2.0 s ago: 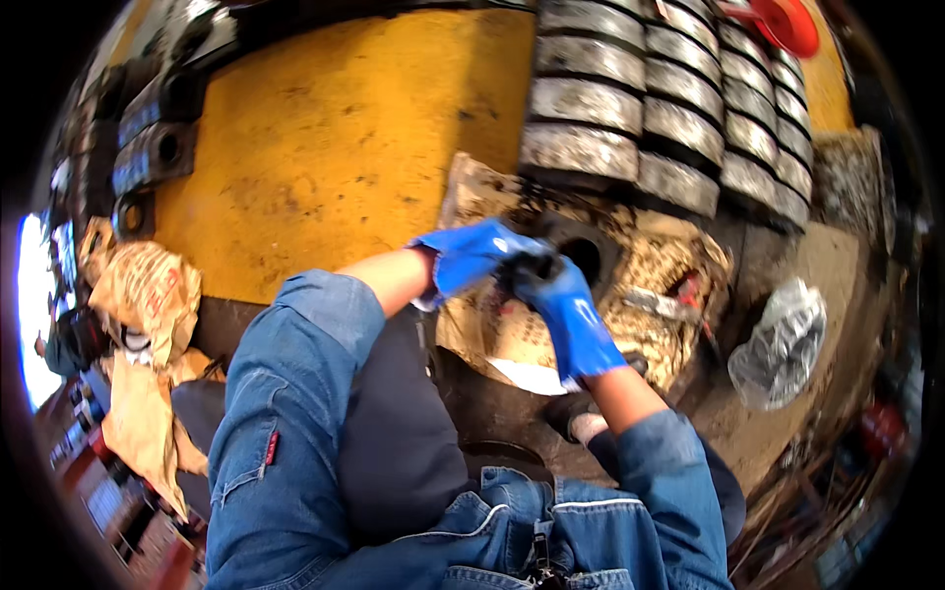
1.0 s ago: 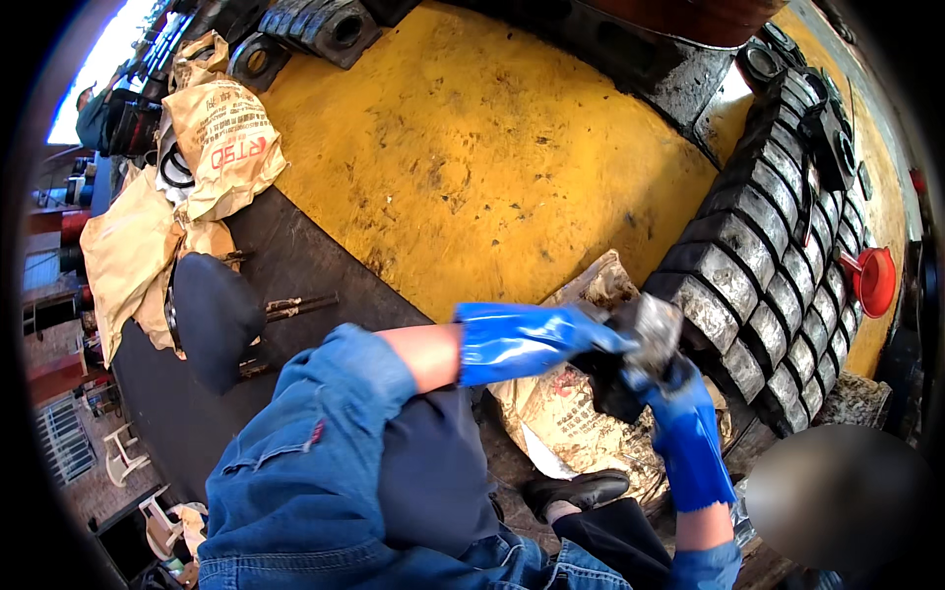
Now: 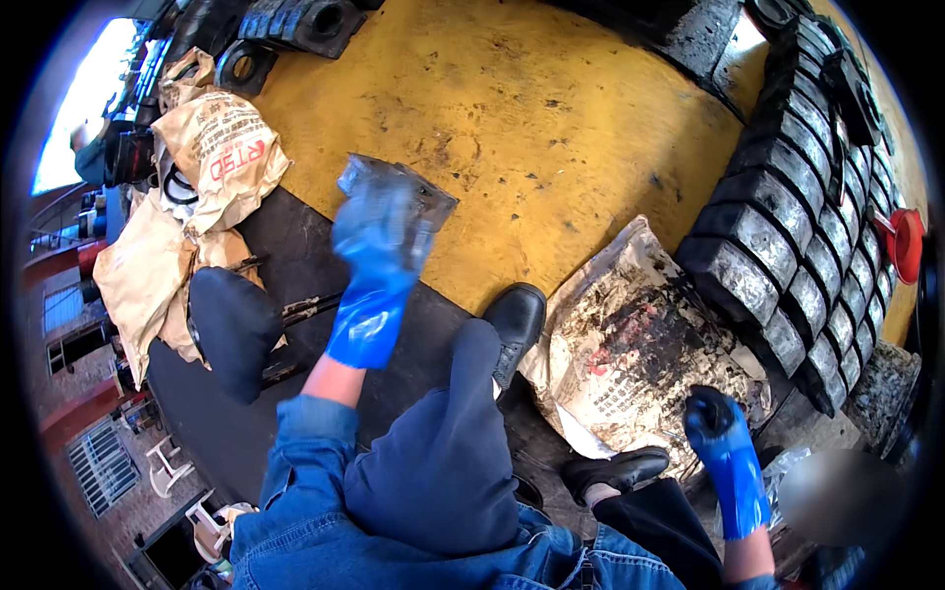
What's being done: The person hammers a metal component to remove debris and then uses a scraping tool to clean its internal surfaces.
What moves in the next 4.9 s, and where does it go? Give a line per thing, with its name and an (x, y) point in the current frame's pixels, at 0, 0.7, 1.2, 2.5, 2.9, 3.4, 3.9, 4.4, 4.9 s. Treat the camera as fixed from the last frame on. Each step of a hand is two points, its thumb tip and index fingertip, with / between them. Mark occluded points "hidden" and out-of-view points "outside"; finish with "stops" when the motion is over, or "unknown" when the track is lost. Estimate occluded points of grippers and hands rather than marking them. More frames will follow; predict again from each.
metal bearing housing block: (405, 199) (337, 148) (281, 113) stops
metal bearing housing block: (781, 347) (781, 347) (781, 347) (770, 336) (740, 344) (781, 394) (698, 383) (701, 334) (697, 357)
left hand: (430, 218)/(410, 187) (403, 165)/(410, 153) (389, 105)/(381, 104) (778, 345)/(786, 313) (737, 372)/(738, 358) (780, 403)/(787, 372) (709, 401)/(700, 384) (764, 362)/(768, 341) (720, 490)/(733, 467)
right hand: (692, 417)/(693, 395) (628, 423)/(629, 404) (694, 438)/(696, 419) (748, 337)/(742, 325) (706, 346)/(709, 331) (757, 402)/(756, 386) (628, 400)/(637, 382) (669, 349)/(664, 335) (694, 450)/(698, 447)

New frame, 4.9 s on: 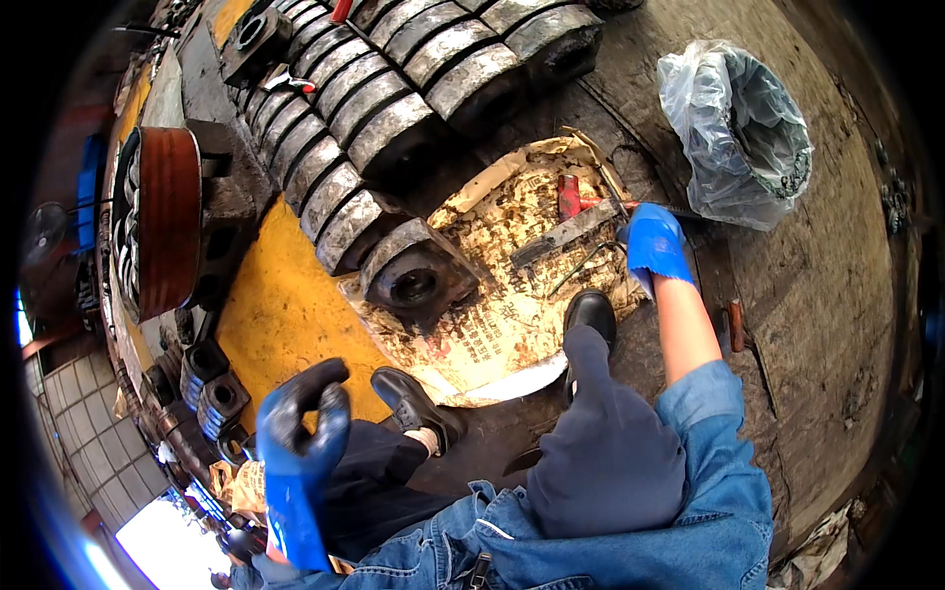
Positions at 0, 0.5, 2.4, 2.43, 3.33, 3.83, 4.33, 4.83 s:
red-handled hammer: (594, 202) (594, 202) (422, 375) (428, 373) (381, 438) (380, 453) (399, 433) (420, 402)
long steel bolt punch: (617, 199) (481, 229) (406, 302) (407, 300) (407, 307) (405, 318) (405, 327) (402, 344)
left hand: (337, 394)/(336, 369) (421, 303)/(400, 225) (398, 330)/(392, 308) (398, 329)/(392, 308) (396, 332)/(391, 308) (390, 349)/(386, 331) (397, 360)/(396, 341) (395, 372)/(394, 353)
right hand: (632, 238)/(638, 228) (550, 245)/(528, 230) (438, 413)/(452, 404) (444, 413)/(456, 403) (432, 460)/(453, 432) (439, 463)/(460, 444) (455, 430)/(479, 411) (477, 392)/(495, 392)

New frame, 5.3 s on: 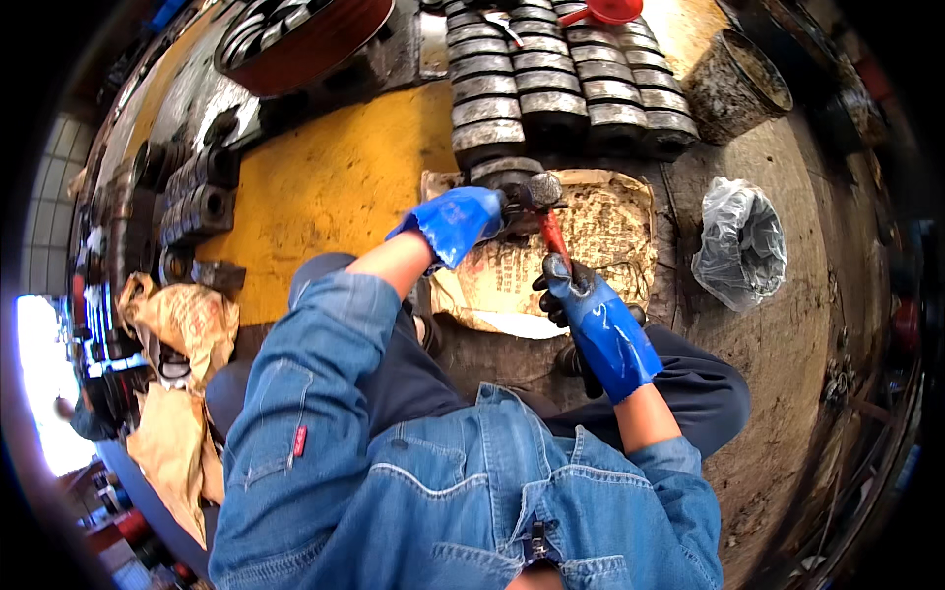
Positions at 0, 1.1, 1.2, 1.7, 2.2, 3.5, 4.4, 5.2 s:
red-handled hammer: (549, 224) (628, 239) (622, 234) stops
long steel bolt punch: (514, 208) (511, 166) (516, 161) (536, 192) (597, 249) (559, 253) (633, 267) (631, 238)
flat metal scraper blade: hidden hidden hidden hidden (563, 248) (507, 251) (576, 226) (572, 205)
left hand: (494, 219)/(491, 209) (482, 195)/(471, 186) (480, 186)/(472, 178) (496, 224)/(515, 203) (495, 171)/(481, 159) (488, 167)/(473, 163) (478, 145)/(455, 141) (475, 141)/(454, 138)
right hand: (551, 261)/(543, 282) (611, 237)/(621, 245) (599, 218)/(629, 210) (541, 228)/(545, 214) (589, 252)/(581, 250) (536, 267)/(532, 263) (597, 259)/(588, 260) (592, 230)/(588, 232)

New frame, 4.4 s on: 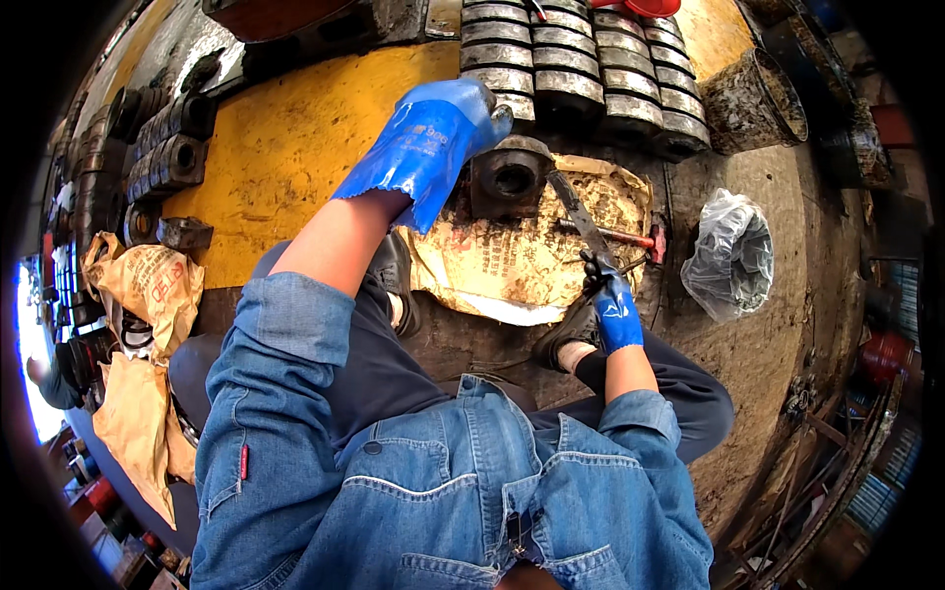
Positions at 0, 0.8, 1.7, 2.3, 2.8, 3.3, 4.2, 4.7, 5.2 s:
metal bearing housing block: (511, 178) (511, 178) (511, 178) (511, 178) (511, 178) (511, 178) (507, 203) (500, 208) (500, 208)
long steel bolt punch: (629, 267) (634, 240) (619, 203) (771, 185) (754, 347) (746, 310) (704, 201) (638, 169) (604, 167)
flat metal scraper blade: (577, 215) (579, 195) (550, 177) (689, 131) (743, 315) (725, 336) (635, 183) (589, 171) (558, 174)
greasy metal ring: hidden hidden hidden hidden hidden hidden (514, 168) (514, 168) (496, 183)
left hand: (504, 122)/(475, 113) (502, 117)/(475, 109) (497, 118)/(472, 113) (493, 124)/(467, 110) (494, 155)/(475, 131) (471, 173)/(464, 148) (490, 206)/(485, 186) (505, 171)/(494, 169) (484, 193)/(478, 190)
right hand: (594, 253)/(584, 253) (595, 225)/(590, 225) (581, 204)/(581, 199) (735, 187)/(720, 180) (746, 323)/(744, 321) (720, 340)/(726, 329) (686, 215)/(669, 217) (626, 178)/(620, 184) (589, 171)/(588, 187)

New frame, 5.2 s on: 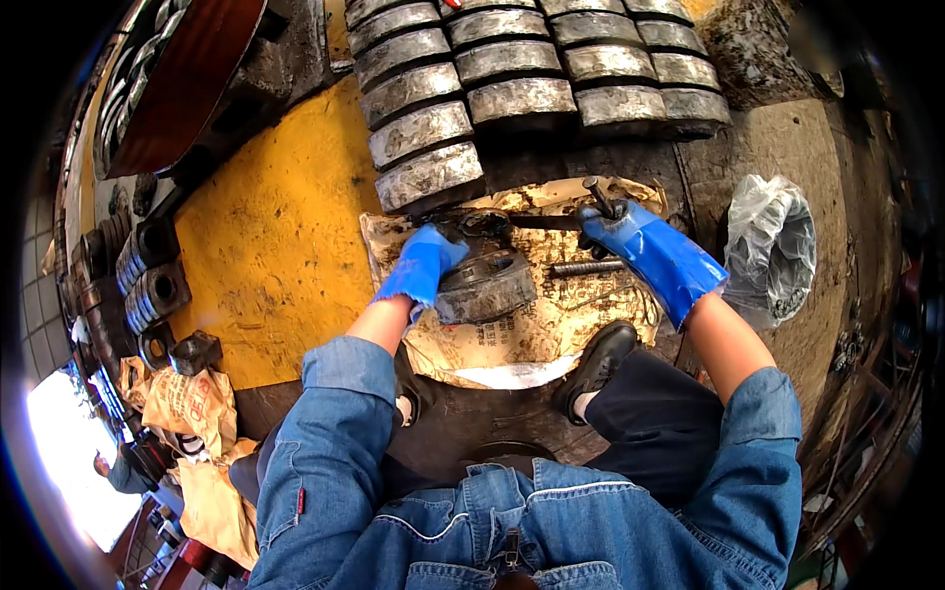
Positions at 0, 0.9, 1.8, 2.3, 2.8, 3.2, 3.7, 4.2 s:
long steel bolt punch: (600, 199) (547, 261) (629, 315) (633, 342) (557, 402) (488, 394) (490, 404) (536, 417)
flat metal scraper blade: (540, 223) (494, 290) (432, 339) (435, 353) (438, 393) (426, 347) (432, 335) (447, 339)
greasy metal ring: (475, 229) (444, 243) (326, 239) (343, 215) (354, 235) (339, 252) (347, 252) (357, 278)
left hand: (465, 245)/(458, 239) (437, 252)/(438, 244) (302, 261)/(313, 233) (321, 233)/(327, 212) (336, 235)/(343, 216) (338, 253)/(339, 235) (333, 250)/(336, 232) (336, 270)/(345, 255)
right hand: (579, 214)/(583, 228) (541, 298)/(551, 288) (555, 345)/(527, 317) (548, 370)/(528, 354) (520, 415)/(494, 394) (491, 400)/(472, 364) (526, 392)/(481, 364) (559, 388)/(515, 377)

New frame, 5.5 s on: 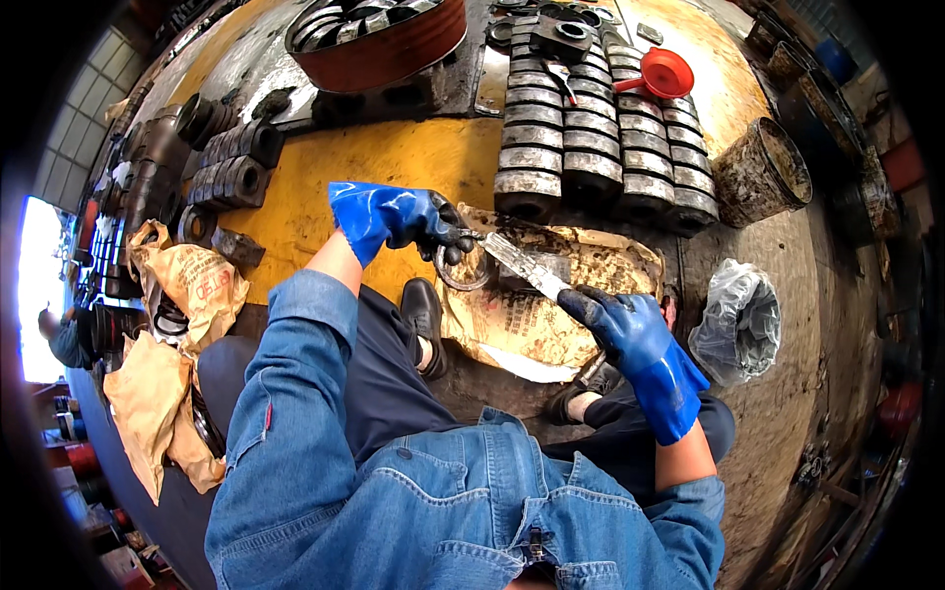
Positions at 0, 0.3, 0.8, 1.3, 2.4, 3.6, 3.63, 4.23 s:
long steel bolt punch: (594, 366) (587, 366) (781, 305) (703, 413) (677, 227) (659, 224) (658, 223) (626, 213)
flat metal scraper blade: (524, 265) (516, 262) (734, 229) (724, 384) (591, 203) (553, 195) (553, 195) (542, 200)
greasy metal ring: (464, 265) (468, 272) (513, 228) (510, 208) (510, 160) (499, 132) (501, 133) (491, 145)
left hand: (458, 240)/(466, 245) (463, 245)/(471, 249) (500, 224)/(504, 217) (496, 208)/(500, 196) (493, 159)/(523, 168) (493, 152)/(488, 142) (494, 151)/(489, 142) (483, 154)/(483, 151)
right hand: (596, 318)/(571, 295) (595, 312)/(569, 288) (750, 284)/(748, 274) (718, 413)/(714, 404) (649, 218)/(644, 231) (620, 217)/(598, 213) (617, 218)/(596, 213) (582, 226)/(575, 221)

